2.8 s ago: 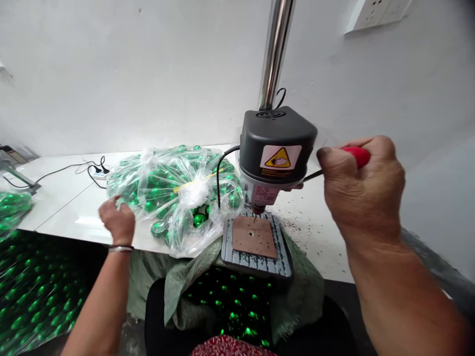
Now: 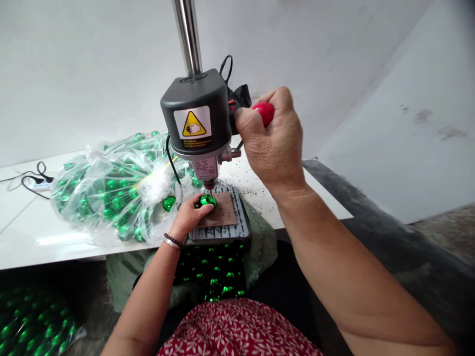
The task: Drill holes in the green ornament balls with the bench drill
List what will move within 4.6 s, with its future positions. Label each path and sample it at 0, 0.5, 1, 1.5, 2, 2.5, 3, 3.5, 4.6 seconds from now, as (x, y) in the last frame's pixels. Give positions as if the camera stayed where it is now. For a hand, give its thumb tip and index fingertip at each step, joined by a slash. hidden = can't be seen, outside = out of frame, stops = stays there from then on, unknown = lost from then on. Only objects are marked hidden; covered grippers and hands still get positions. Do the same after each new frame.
drill feed lever with red knob: (262, 113) (264, 113) (268, 150) (266, 171) (264, 181) (264, 111) stops
green ornament ball: (169, 203) (169, 203) (169, 203) (169, 203) (169, 203) (169, 203) (171, 203) (174, 210) (210, 205)
left hand: (212, 206)/(208, 195) (219, 212)/(213, 195) (219, 212)/(214, 195) (219, 212)/(215, 195) (219, 213)/(214, 196) (215, 219)/(212, 207) (169, 207)/(168, 205) (180, 212)/(174, 198) (215, 211)/(211, 195)
right hand: (238, 104)/(252, 114) (236, 109)/(251, 115) (248, 145)/(259, 152) (247, 161)/(257, 168) (247, 175)/(252, 177) (241, 109)/(254, 119) (243, 109)/(254, 118) (243, 109)/(255, 116) (237, 110)/(255, 116)

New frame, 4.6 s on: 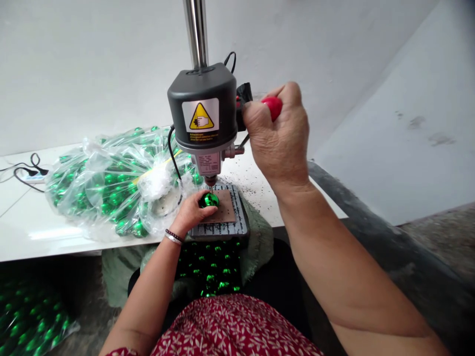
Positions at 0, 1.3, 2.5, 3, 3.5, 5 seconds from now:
drill feed lever with red knob: (272, 108) (271, 166) (268, 96) stops
green ornament ball: (209, 202) (213, 203) (218, 252) hidden hidden hidden
left hand: (215, 208)/(211, 192) (220, 211)/(216, 194) (200, 223)/(202, 213) (168, 179)/(166, 166) unknown
right hand: (244, 105)/(262, 111) (253, 155)/(262, 162) (246, 96)/(255, 108) (244, 97)/(256, 107) stops

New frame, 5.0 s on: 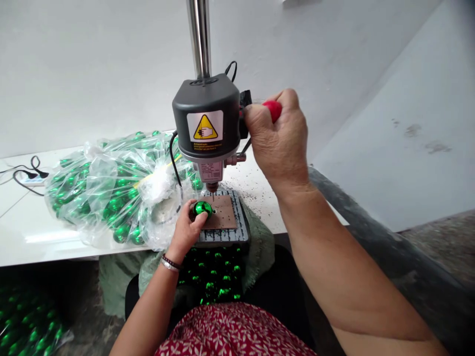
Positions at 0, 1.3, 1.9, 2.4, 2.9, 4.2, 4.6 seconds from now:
drill feed lever with red knob: (272, 111) (273, 113) (277, 167) (270, 189) (276, 169) (275, 124) (275, 125)
green ornament ball: (201, 210) (214, 208) (215, 207) (214, 208) (215, 208) hidden hidden
left hand: (206, 212)/(199, 201) (218, 216)/(215, 198) (218, 217)/(215, 199) (219, 217)/(215, 200) (219, 216)/(215, 201) (169, 180)/(168, 174) (178, 192)/(177, 188)
right hand: (248, 105)/(262, 116) (248, 108)/(265, 119) (259, 161)/(265, 167) (254, 179)/(258, 184) (255, 161)/(262, 166) (250, 115)/(262, 126) (251, 119)/(263, 126)

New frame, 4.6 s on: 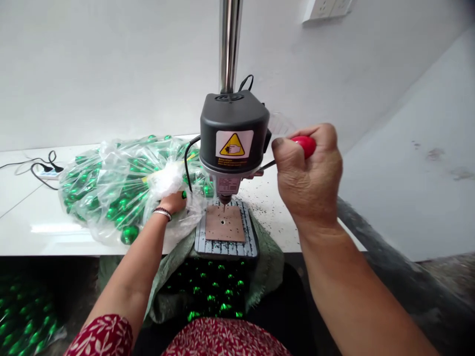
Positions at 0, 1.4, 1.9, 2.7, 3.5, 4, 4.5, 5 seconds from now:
drill feed lever with red knob: (303, 146) (303, 148) (303, 148) (303, 148) (302, 146) (301, 147) (301, 147) (305, 175)
green ornament ball: (183, 196) (213, 231) (213, 215) (215, 218) (217, 213) (219, 217) (224, 218) (224, 217)
left hand: (187, 198)/(186, 194) (211, 225)/(214, 223) (220, 217)/(212, 208) (220, 224)/(215, 209) (219, 218)/(213, 206) (222, 225)/(220, 207) (226, 226)/(224, 205) (227, 228)/(224, 206)
right hand: (278, 138)/(288, 145) (276, 140)/(287, 146) (276, 140)/(286, 146) (277, 139)/(292, 148) (273, 139)/(287, 144) (275, 139)/(288, 145) (275, 140)/(288, 146) (281, 166)/(292, 175)

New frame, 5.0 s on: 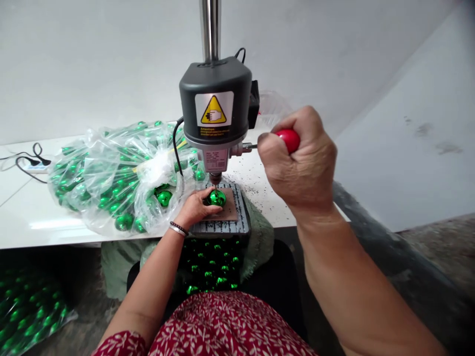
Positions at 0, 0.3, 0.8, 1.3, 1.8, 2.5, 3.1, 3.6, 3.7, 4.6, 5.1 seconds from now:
drill feed lever with red knob: (287, 140) (283, 158) (275, 181) (286, 118) stops
green ornament ball: (216, 199) (217, 200) (217, 199) (210, 204) (207, 279) hidden hidden hidden hidden hidden hidden
green ornament ball: (164, 198) (164, 198) (164, 198) (164, 198) (164, 198) (173, 197) (205, 198) (214, 199) stops
left hand: (219, 208)/(217, 188) (220, 209)/(217, 189) (220, 209)/(217, 189) (217, 213)/(214, 196) (183, 207)/(190, 199) (177, 204)/(177, 188) (213, 200)/(207, 193) (219, 206)/(214, 191) (220, 208)/(216, 192) (217, 206)/(215, 188) (221, 209)/(218, 189)
right hand: (264, 134)/(275, 143) (267, 152)/(271, 159) (258, 176)/(261, 177) (261, 111)/(273, 119) (262, 114)/(274, 119) (260, 113)/(273, 119) (262, 110)/(268, 118) (257, 113)/(274, 118) (259, 111)/(275, 117) (257, 112)/(275, 117) (263, 118)/(278, 122)

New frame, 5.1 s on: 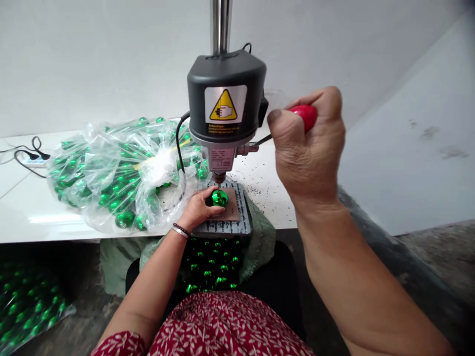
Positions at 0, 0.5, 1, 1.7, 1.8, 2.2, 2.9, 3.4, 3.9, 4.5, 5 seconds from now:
drill feed lever with red knob: (303, 118) (298, 157) (286, 182) (301, 113) stops
green ornament ball: (218, 199) (218, 199) (218, 199) (210, 225) (206, 240) hidden hidden hidden hidden hidden hidden
green ornament ball: hidden hidden hidden hidden hidden hidden (171, 183) (200, 202) (200, 198) (210, 196) (217, 198)
left hand: (223, 209)/(220, 188) (223, 209)/(220, 188) (223, 209)/(220, 189) (214, 235)/(214, 213) (211, 254)/(212, 224) (164, 192)/(172, 184) (175, 189)/(172, 184) (208, 207)/(202, 195) (202, 196)/(198, 188) (217, 201)/(211, 188) (223, 208)/(219, 189)
right hand: (275, 115)/(291, 120) (275, 148)/(283, 156) (269, 169)/(273, 172) (273, 107)/(284, 114) (273, 109)/(284, 115) (272, 110)/(285, 114) (274, 109)/(286, 115) (269, 111)/(287, 117) (273, 105)/(283, 114) stops

